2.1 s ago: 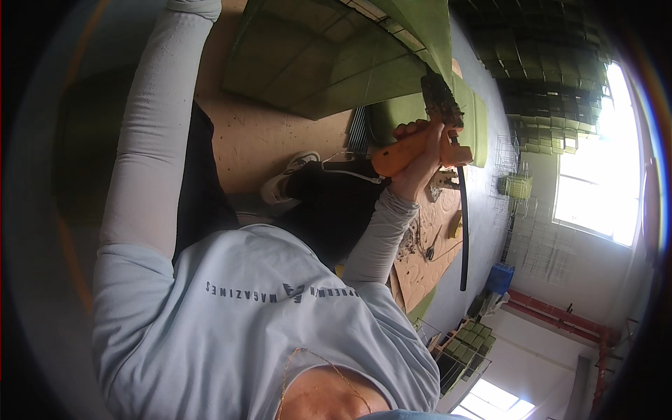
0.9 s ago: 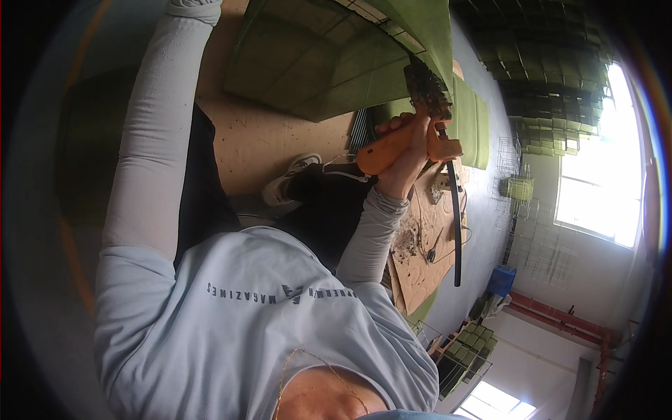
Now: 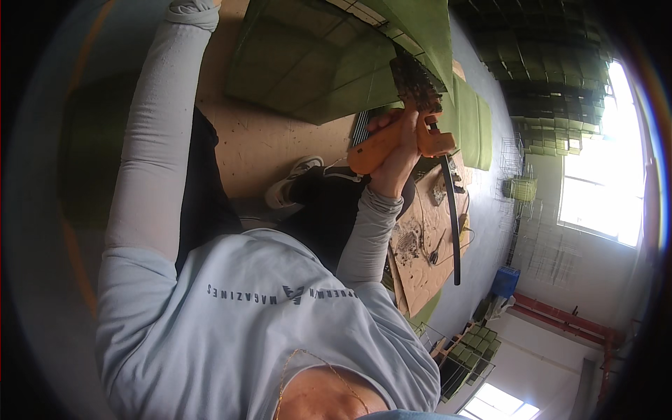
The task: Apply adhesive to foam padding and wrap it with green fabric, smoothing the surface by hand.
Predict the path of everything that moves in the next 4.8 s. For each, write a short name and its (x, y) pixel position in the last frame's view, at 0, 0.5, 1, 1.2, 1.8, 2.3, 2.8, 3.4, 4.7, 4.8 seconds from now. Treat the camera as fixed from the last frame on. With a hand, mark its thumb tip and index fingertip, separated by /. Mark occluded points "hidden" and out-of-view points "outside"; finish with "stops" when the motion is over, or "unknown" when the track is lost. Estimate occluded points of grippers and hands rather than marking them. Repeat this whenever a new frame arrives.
orange hot glue gun: (411, 124) (426, 146) (525, 188) (487, 204) (438, 209) (434, 199) (441, 201) stops
green fabric-covered wire frame box: (332, 54) (332, 52) (337, 50) (327, 46) (343, 41) (344, 27) (354, 22) (346, 22) (345, 22) (342, 16)
left hand: outside outside outside outside outside outside outside outside (297, 32)/(319, 23) (318, 25)/(335, 10)
right hand: (410, 114)/(406, 105) (443, 147)/(423, 125) (529, 193)/(526, 175) (499, 211)/(499, 196) (443, 212)/(438, 204) (437, 186)/(431, 185) (445, 117)/(423, 106) (430, 101)/(426, 101) (423, 102)/(429, 97) (434, 96)/(444, 90)

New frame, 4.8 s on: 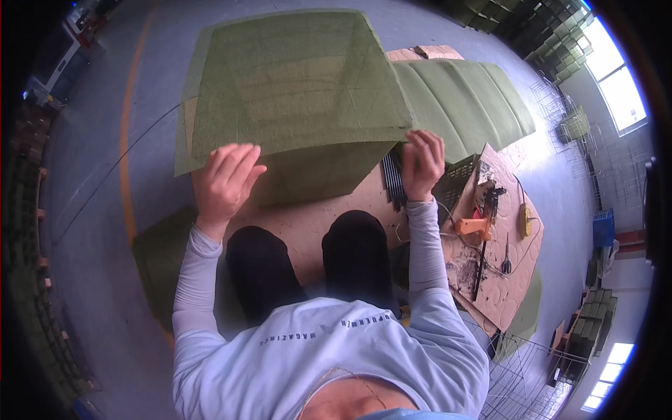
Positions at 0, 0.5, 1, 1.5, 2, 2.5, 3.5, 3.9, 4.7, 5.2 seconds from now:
green fabric-covered wire frame box: (294, 108) (294, 108) (294, 108) (294, 108) (294, 108) (294, 108) (294, 108) (294, 108) (299, 99) (276, 98)
left hand: (257, 158)/(256, 139) (345, 135)/(328, 95) (256, 162)/(233, 108) (193, 149)/(197, 117) (232, 147)/(218, 107) (212, 142)/(206, 109) (216, 143)/(208, 109) (201, 120)/(202, 101) (221, 25)/(218, 30) (168, 126)/(173, 129)
right hand: (406, 136)/(410, 123) (359, 129)/(378, 86) (289, 157)/(306, 94) (191, 189)/(202, 112) (283, 150)/(312, 84) (370, 115)/(400, 78) (327, 134)/(358, 86) (400, 117)/(414, 92) (398, 150)/(390, 142) (401, 57)/(384, 56)

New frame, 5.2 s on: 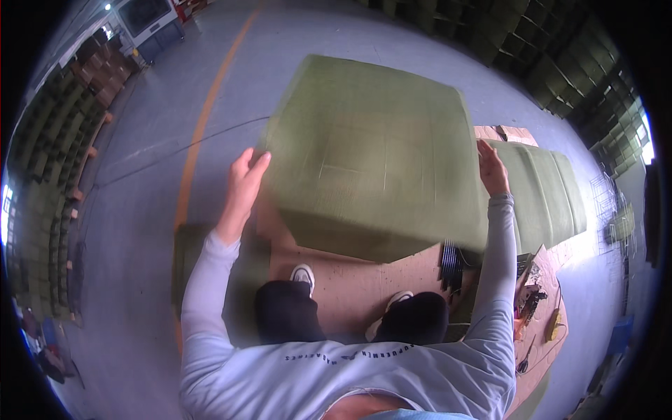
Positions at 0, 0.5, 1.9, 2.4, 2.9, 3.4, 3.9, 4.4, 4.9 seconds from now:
green fabric-covered wire frame box: (373, 160) (375, 164) (377, 174) (373, 175) (377, 179) (377, 184) (375, 182) (376, 180) (376, 174)
left hand: (266, 154)/(269, 157) (291, 181)/(306, 189) (306, 87)/(289, 86) (296, 95)/(277, 96) (302, 90)/(281, 92) (301, 90)/(278, 93) (297, 89)/(271, 91) (297, 92)/(272, 95) (297, 92)/(278, 100)
right hand: (491, 148)/(476, 142) (499, 175)/(489, 173) (449, 112)/(453, 102) (445, 81)/(446, 81) (442, 87)/(452, 89) (468, 135)/(467, 134) (490, 182)/(480, 175) (462, 160)/(474, 152) (446, 110)/(462, 99)

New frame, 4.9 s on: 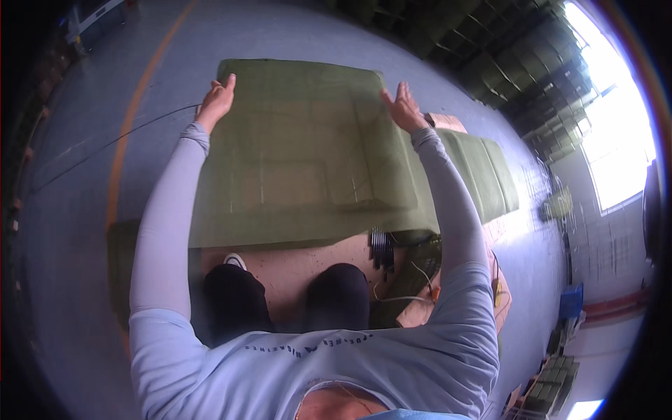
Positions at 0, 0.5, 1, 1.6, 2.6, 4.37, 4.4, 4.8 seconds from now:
green fabric-covered wire frame box: (307, 155) (310, 150) (301, 153) (299, 167) (303, 158) stops
left hand: (233, 73)/(214, 81) (241, 71)/(221, 80) (213, 61)/(211, 74) (219, 79)/(209, 91) (239, 103)/(213, 93) (236, 81)/(218, 87) (239, 81)/(221, 87) (233, 80)/(216, 87)
right hand: (381, 93)/(399, 85) (369, 74)/(393, 67) (404, 129)/(404, 114) (397, 165)/(407, 144) (387, 172)/(407, 150) (372, 74)/(388, 75) (377, 77)/(392, 81) (401, 135)/(403, 127)

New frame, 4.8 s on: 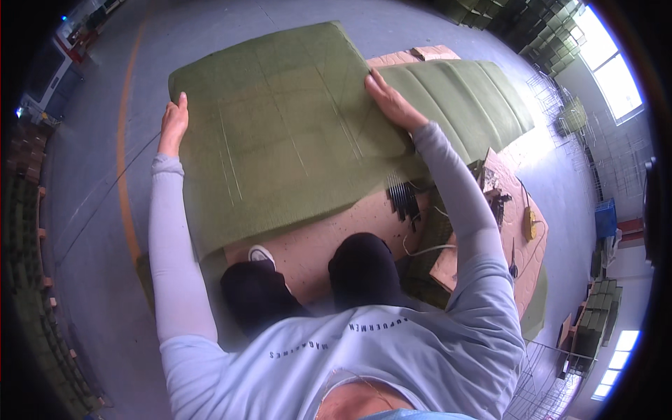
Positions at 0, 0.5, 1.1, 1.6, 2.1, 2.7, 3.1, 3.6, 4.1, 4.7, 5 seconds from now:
green fabric-covered wire frame box: (281, 139) (271, 139) (278, 137) (276, 138) (275, 141) (290, 149) (289, 166) (301, 161) (297, 166) (303, 166) (292, 159)
left hand: (184, 92)/(173, 105) (181, 93)/(165, 103) (178, 99)/(180, 113) (173, 156)/(183, 153) (164, 102)/(155, 113) (263, 36)/(261, 30) (278, 30)/(260, 48) (253, 28)/(236, 46) (268, 31)/(258, 36) (240, 27)/(221, 47) (280, 22)/(269, 34)
right hand: (370, 78)/(371, 69) (369, 127)/(389, 93) (385, 119)/(396, 97) (395, 51)/(378, 64) (339, 117)/(350, 96) (303, 35)/(308, 28) (300, 38)/(314, 49) (328, 44)/(346, 59) (278, 38)/(285, 42) (358, 45)/(375, 67) (343, 44)/(343, 43)

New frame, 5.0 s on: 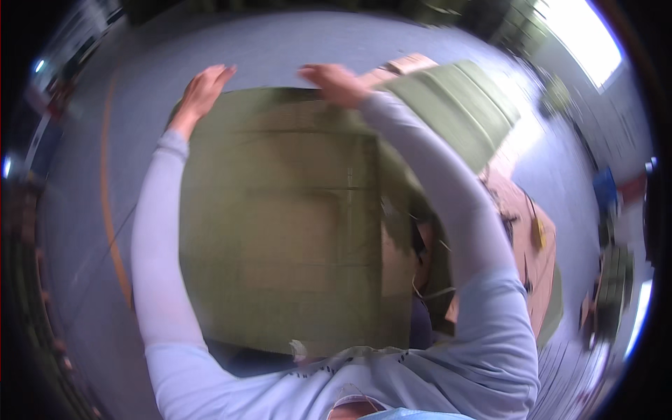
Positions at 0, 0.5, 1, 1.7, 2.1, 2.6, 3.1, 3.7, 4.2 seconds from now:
orange hot glue gun: (508, 229) (508, 229) (508, 229) (508, 229) (508, 229) (498, 246) (524, 255) (564, 224) (515, 243)
green fabric-covered wire frame box: (281, 215) (274, 220) (262, 208) (267, 222) (278, 218) stops
left hand: (238, 66)/(230, 80) (204, 84)/(189, 106) (132, 179)/(164, 184) (207, 315)/(182, 268) (256, 333)/(238, 303) (287, 306)/(291, 291) (289, 333)/(298, 322) (295, 337)/(297, 332) (284, 351)/(280, 347)
right hand: (316, 82)/(315, 79) (337, 91)/(340, 95) (382, 190)/(371, 170) (385, 215)/(372, 180) (456, 261)/(458, 248) (484, 238)/(485, 246) (509, 259)/(511, 245) (545, 249)/(550, 209) (480, 277)/(483, 235)

